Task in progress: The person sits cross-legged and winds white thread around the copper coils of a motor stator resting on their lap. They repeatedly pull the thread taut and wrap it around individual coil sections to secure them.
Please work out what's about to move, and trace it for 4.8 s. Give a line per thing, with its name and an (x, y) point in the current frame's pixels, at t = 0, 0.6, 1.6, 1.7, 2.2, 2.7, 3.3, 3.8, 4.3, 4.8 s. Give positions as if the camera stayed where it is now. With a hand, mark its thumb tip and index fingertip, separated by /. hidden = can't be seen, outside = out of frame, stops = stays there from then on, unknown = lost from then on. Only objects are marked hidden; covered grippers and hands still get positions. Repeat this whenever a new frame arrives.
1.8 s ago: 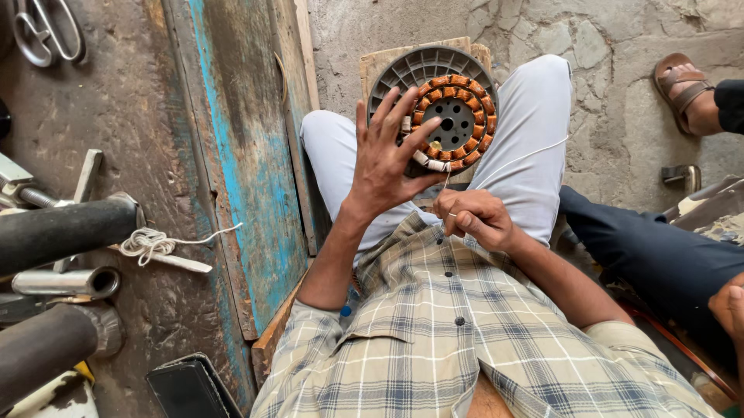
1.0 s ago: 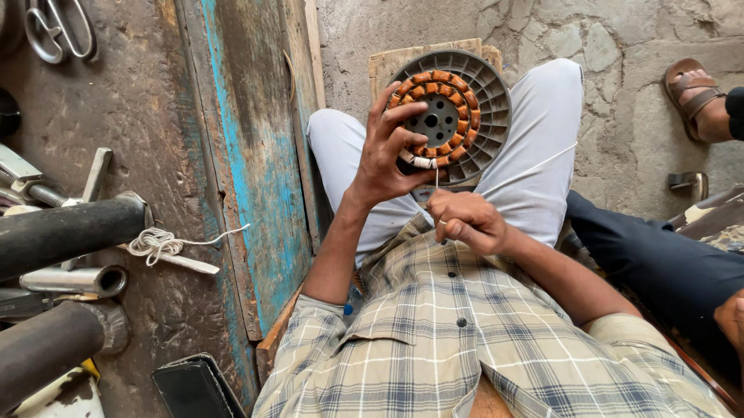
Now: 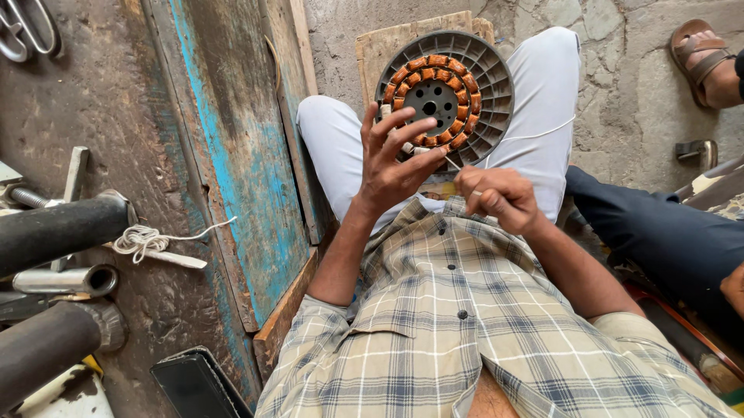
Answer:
long white binding thread: (456, 166) (451, 167) (457, 167) (448, 170) (447, 173) (443, 172) (447, 176) (445, 170) (561, 221) (459, 191)
left hand: (444, 162)/(443, 152) (446, 156)/(433, 141) (446, 159)/(437, 157) (443, 159)/(435, 156) (445, 153)/(434, 151) (447, 161)/(437, 137) (444, 166)/(437, 136) (441, 163)/(438, 127) (456, 230)/(460, 218) (449, 235)/(444, 201)
right hand: (487, 197)/(475, 214) (477, 197)/(470, 213) (487, 180)/(477, 202) (467, 200)/(463, 213) (467, 205)/(462, 220) (453, 218)/(453, 227) (464, 220)/(462, 232) (425, 239)/(428, 230) (595, 236)/(574, 232) (455, 228)/(462, 218)

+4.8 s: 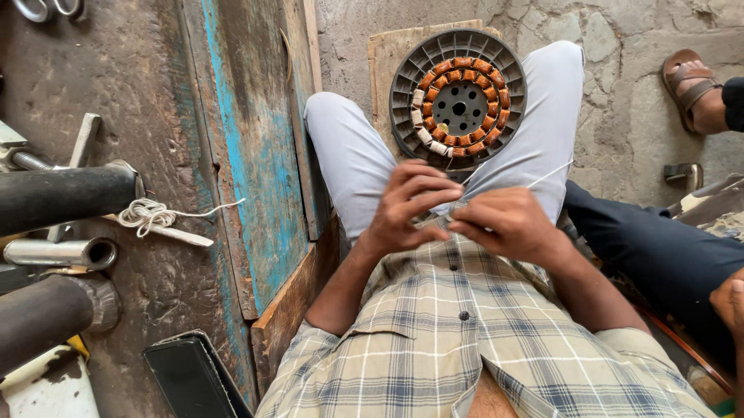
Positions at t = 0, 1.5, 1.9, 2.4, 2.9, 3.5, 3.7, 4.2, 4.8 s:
long white binding thread: (463, 193) (436, 139) (456, 177) (453, 173) (446, 142) (452, 140) (453, 177) stops
left hand: (451, 235)/(448, 201) (310, 131)/(325, 134) (457, 202)/(455, 182) (447, 199)/(445, 154) (351, 137)/(327, 111) (392, 144)/(367, 109) (451, 189)/(455, 171) (458, 197)/(452, 174) (454, 201)/(451, 168)
right hand: (457, 229)/(463, 220) (542, 139)/(552, 131) (463, 191)/(467, 178) (466, 187)/(471, 177) (494, 162)/(503, 156) (496, 165)/(503, 157) (466, 183)/(470, 169) (458, 186)/(464, 173) (455, 188)/(460, 174)

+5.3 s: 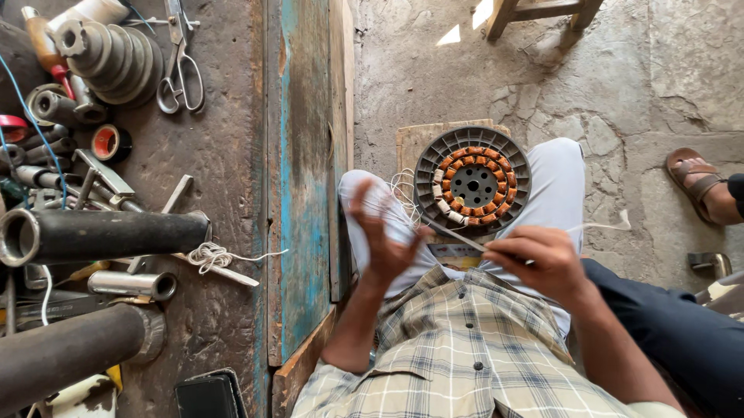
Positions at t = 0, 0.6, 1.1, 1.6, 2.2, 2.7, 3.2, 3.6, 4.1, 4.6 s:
long white binding thread: (463, 239) (471, 250) (457, 215) (472, 240) (501, 261) (469, 246) (476, 243) (468, 240) (461, 231) (470, 233)
left hand: (431, 222)/(404, 188) (456, 274)/(450, 234) (333, 198)/(340, 192) (455, 240)/(457, 232) (488, 284)/(487, 272) (467, 261)/(464, 239) (471, 253)/(474, 241) (452, 243)/(451, 233) (441, 232)/(436, 226) (456, 242)/(450, 233)
right hand: (486, 258)/(492, 248) (486, 264)/(489, 251) (523, 230)/(530, 221) (491, 251)/(492, 234) (527, 218)/(516, 209) (484, 260)/(480, 246) (480, 248)/(488, 237) (484, 246)/(489, 237) (504, 233)/(512, 232) (502, 229)/(511, 232)

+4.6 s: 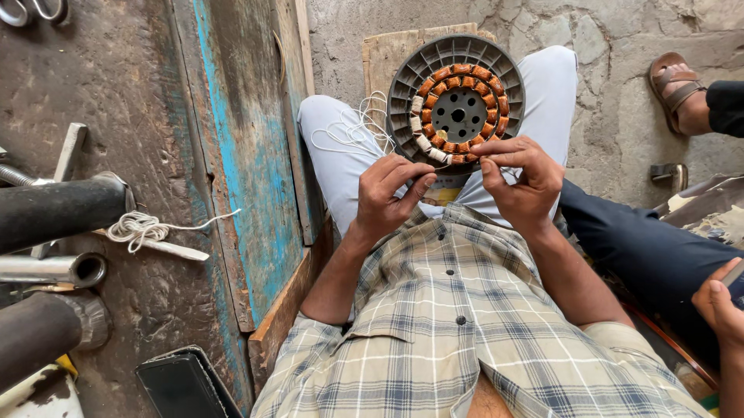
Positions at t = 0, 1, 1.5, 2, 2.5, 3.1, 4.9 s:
long white binding thread: (450, 166) (447, 165) (455, 155) (457, 167) (428, 190) (488, 161) (441, 159)
left hand: (435, 178)/(429, 168) (436, 174)/(433, 159) (449, 176)/(450, 161) (455, 194)/(453, 184) (439, 218)/(456, 209) (418, 190)/(439, 190) (420, 182)/(429, 187)
right hand: (484, 159)/(494, 163) (488, 144)/(493, 151) (465, 139)/(468, 133) (457, 155)/(474, 148) (445, 253)/(433, 212) (608, 107)/(643, 78) (510, 173)/(517, 142)

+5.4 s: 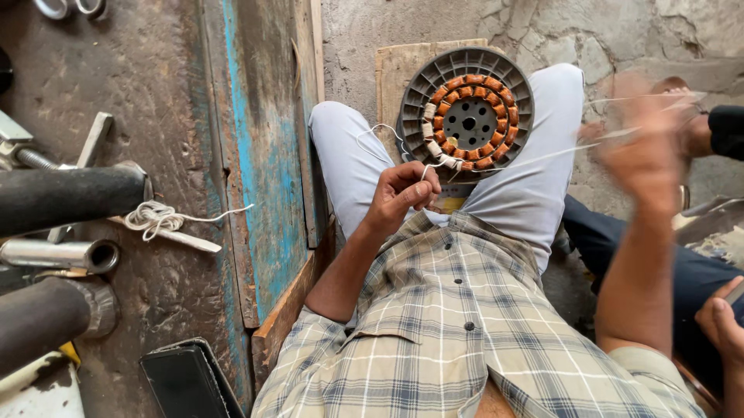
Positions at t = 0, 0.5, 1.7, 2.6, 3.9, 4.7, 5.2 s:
long white binding thread: (500, 168) (513, 168) (522, 159) (451, 169) (468, 134) (471, 130) (568, 176)
left hand: (423, 186)/(432, 191) (415, 188)/(424, 191) (409, 186)/(419, 189) (434, 130)/(437, 110) (442, 168)/(446, 147) (465, 179)/(460, 163) (466, 179)/(460, 164)
right hand: (573, 152)/(585, 127) (635, 136)/(669, 95) (667, 129)/(691, 122) (451, 186)/(455, 183) (461, 151)/(470, 146) (501, 184)/(514, 156) (622, 157)/(660, 120)

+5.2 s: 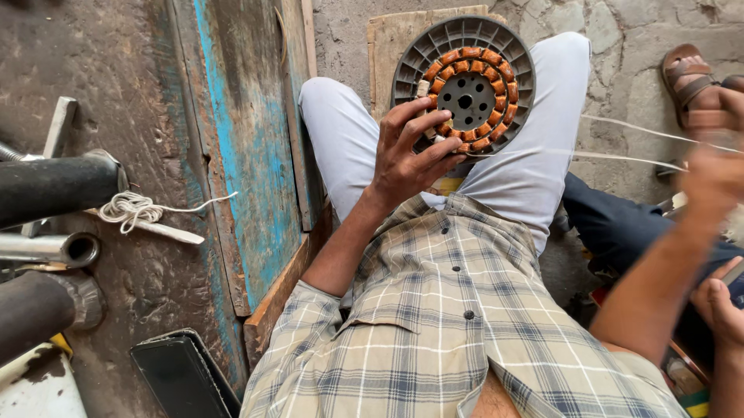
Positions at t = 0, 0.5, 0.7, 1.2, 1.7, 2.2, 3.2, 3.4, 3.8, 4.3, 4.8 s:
long white binding thread: (570, 153) (455, 178) (446, 175) (454, 175) (488, 205) (493, 210) (455, 142) (455, 145) (448, 171) (468, 198) (472, 165)
left hand: (463, 159)/(457, 144) (462, 155)/(458, 134) (459, 155)/(458, 127) (465, 159)/(463, 133) (465, 197)/(464, 193) (490, 233)/(502, 193) (313, 154)/(331, 154) (343, 148)/(326, 133) (382, 169)/(395, 172) (465, 217)/(467, 187) (443, 194)/(441, 161)
right hand: (626, 134)/(669, 93) (446, 207)/(451, 192) (422, 224)/(428, 209) (444, 229)/(442, 227) (527, 220)/(523, 214) (507, 220)/(513, 212) (568, 140)/(582, 138) (543, 145)/(555, 144) (495, 181)/(505, 170) (477, 199)/(489, 188) (486, 179)/(499, 168)

